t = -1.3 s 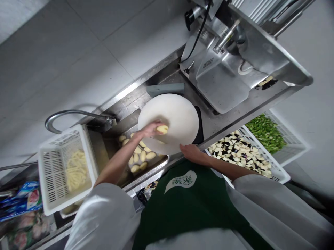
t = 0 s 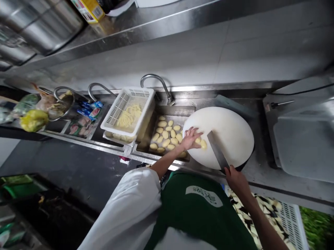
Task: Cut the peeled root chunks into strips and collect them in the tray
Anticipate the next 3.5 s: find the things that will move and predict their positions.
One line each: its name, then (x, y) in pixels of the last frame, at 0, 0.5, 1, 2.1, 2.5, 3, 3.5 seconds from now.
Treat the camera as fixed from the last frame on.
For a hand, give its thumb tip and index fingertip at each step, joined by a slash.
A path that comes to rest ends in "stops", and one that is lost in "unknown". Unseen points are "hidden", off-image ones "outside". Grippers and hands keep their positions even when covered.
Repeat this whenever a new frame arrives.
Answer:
steel cleaver: (219, 153) (219, 157) (218, 156) (213, 161) (213, 153) (210, 152) (211, 151)
small peeled potato: (204, 144) (210, 149) (212, 151) (218, 148) stops
oval peeled potato: (197, 140) (196, 136) (196, 136) (196, 136) (202, 146) stops
left hand: (201, 146)/(202, 136) (208, 150)/(210, 147) (210, 150)/(212, 150) (193, 136)/(190, 128) (206, 152)/(205, 140) (199, 149)/(202, 146) (201, 146)/(203, 146)
right hand: (225, 169)/(227, 172) (231, 179)/(231, 179) (231, 178)/(232, 179) (228, 182)/(229, 184) (223, 174)/(224, 176) (221, 174)/(221, 175) (221, 175)/(219, 174)

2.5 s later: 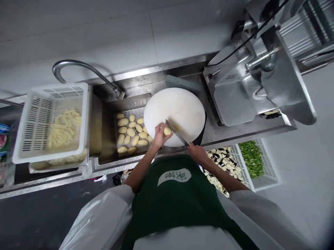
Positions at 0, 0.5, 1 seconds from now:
left hand: (172, 135)/(167, 124) (165, 135)/(166, 131) (165, 132)/(167, 131)

